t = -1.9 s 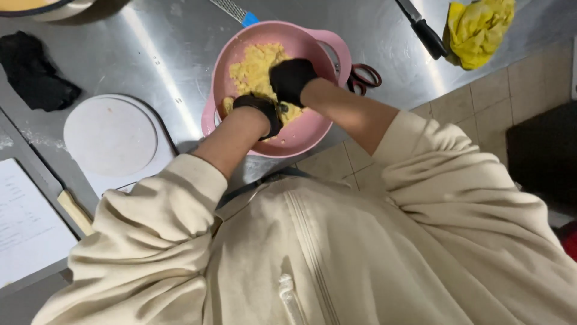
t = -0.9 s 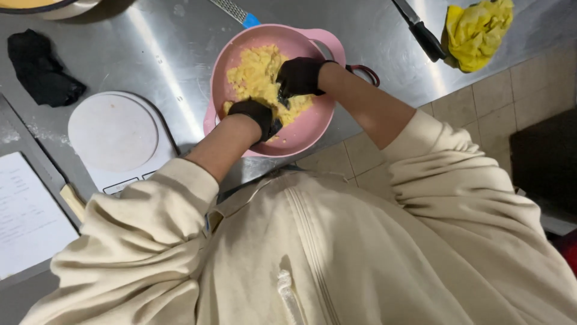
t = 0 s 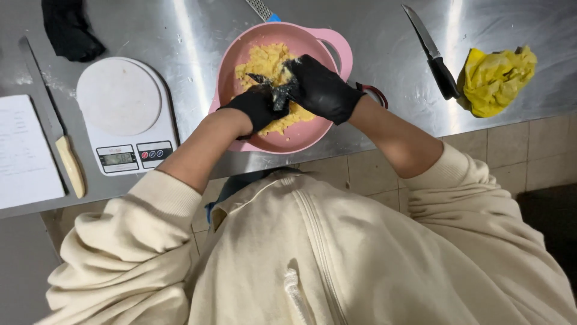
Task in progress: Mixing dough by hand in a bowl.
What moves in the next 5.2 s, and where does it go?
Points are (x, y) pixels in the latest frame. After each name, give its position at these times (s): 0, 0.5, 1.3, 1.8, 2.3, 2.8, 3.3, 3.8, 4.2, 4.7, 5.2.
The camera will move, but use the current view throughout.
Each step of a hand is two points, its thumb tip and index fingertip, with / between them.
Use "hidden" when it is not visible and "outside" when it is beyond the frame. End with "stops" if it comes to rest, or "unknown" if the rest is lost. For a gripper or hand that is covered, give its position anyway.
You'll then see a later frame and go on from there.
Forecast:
yellow dough: (268, 74) (250, 53) stops
left hand: (284, 109)/(287, 97) (268, 90)/(275, 90) (259, 82)/(267, 79) (247, 73)/(256, 66) (239, 61)/(254, 49) (266, 59)/(275, 50) (247, 45)/(266, 36) (251, 59)/(258, 44) (251, 58)/(269, 53) (266, 58)/(283, 51) (250, 50)/(263, 35)
right hand: (295, 91)/(289, 74) (280, 115)/(274, 77) (267, 92)/(257, 65) (277, 89)/(265, 54) (269, 89)/(266, 68) (266, 96)/(263, 82) (280, 99)/(275, 86) (258, 94)/(256, 87) (264, 105)/(257, 81) (256, 113)/(250, 108) (281, 97)/(274, 82)

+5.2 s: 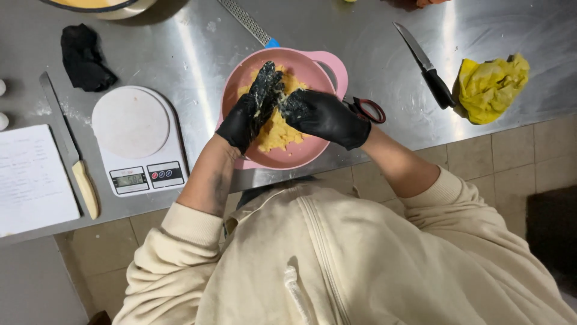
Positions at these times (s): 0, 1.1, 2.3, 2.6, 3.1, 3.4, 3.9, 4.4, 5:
pink two-handled bowl: (280, 108) (280, 108) (280, 108) (280, 108) (276, 101) (274, 106) (259, 119) (274, 118) (268, 102)
left hand: (261, 85)/(271, 69) (282, 123)/(287, 113) (308, 130)/(313, 133) (310, 128)/(315, 127) (292, 123)/(298, 118) (284, 125)/(281, 110) (260, 128)/(264, 110) (264, 130)/(268, 109) outside
right hand: (292, 125)/(285, 112) (294, 96)/(280, 79) (298, 85)/(280, 78) (292, 82)/(274, 77) (291, 100)/(279, 79) (290, 88)/(290, 64) (283, 87)/(269, 59) (295, 82)/(285, 54) (305, 58)/(309, 54)

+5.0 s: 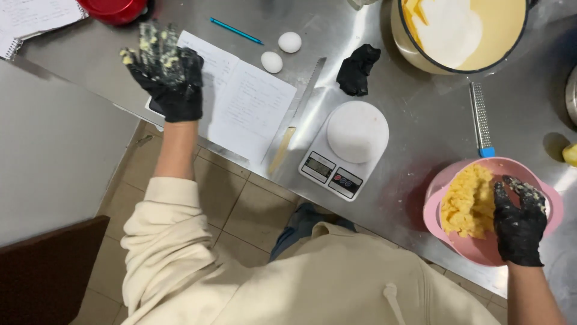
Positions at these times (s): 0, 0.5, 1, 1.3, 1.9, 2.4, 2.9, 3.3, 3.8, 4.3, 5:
yellow dough: (469, 202) (469, 202) (469, 202) (469, 202) (469, 202) (469, 202) outside outside outside stops
pink two-handled bowl: (492, 210) (493, 208) (493, 205) (495, 205) (516, 191) outside outside stops
left hand: (190, 49)/(173, 27) (150, 19)/outside (145, 9)/outside (332, 77)/(311, 53) (535, 231)/(559, 217) (538, 216)/(561, 199) (533, 194)/(554, 180) (532, 209)/(556, 201) (547, 142)/(560, 165) (554, 121)/outside (510, 155)/(508, 145)

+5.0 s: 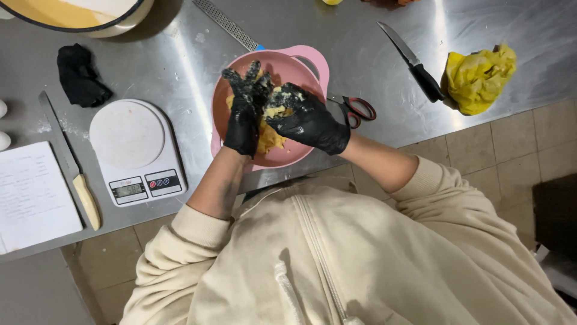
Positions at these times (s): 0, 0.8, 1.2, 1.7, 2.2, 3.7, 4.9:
yellow dough: (267, 126) (267, 126) (263, 119) (268, 126) (277, 106) (263, 116) (265, 125)
pink two-handled bowl: (270, 108) (270, 108) (270, 108) (270, 108) (270, 108) (272, 85) (271, 107)
left hand: (239, 83)/(242, 66) (226, 102)/(250, 104) (253, 123)/(247, 105) (263, 128)/(251, 104) (277, 126)/(268, 79) (265, 138)/(259, 123) (267, 123)/(264, 113)
right hand: (275, 121)/(271, 105) (287, 105)/(280, 94) (257, 123)/(256, 78) (263, 111)/(254, 97) (294, 120)/(291, 87) (277, 122)/(267, 107) (282, 112)/(273, 102)

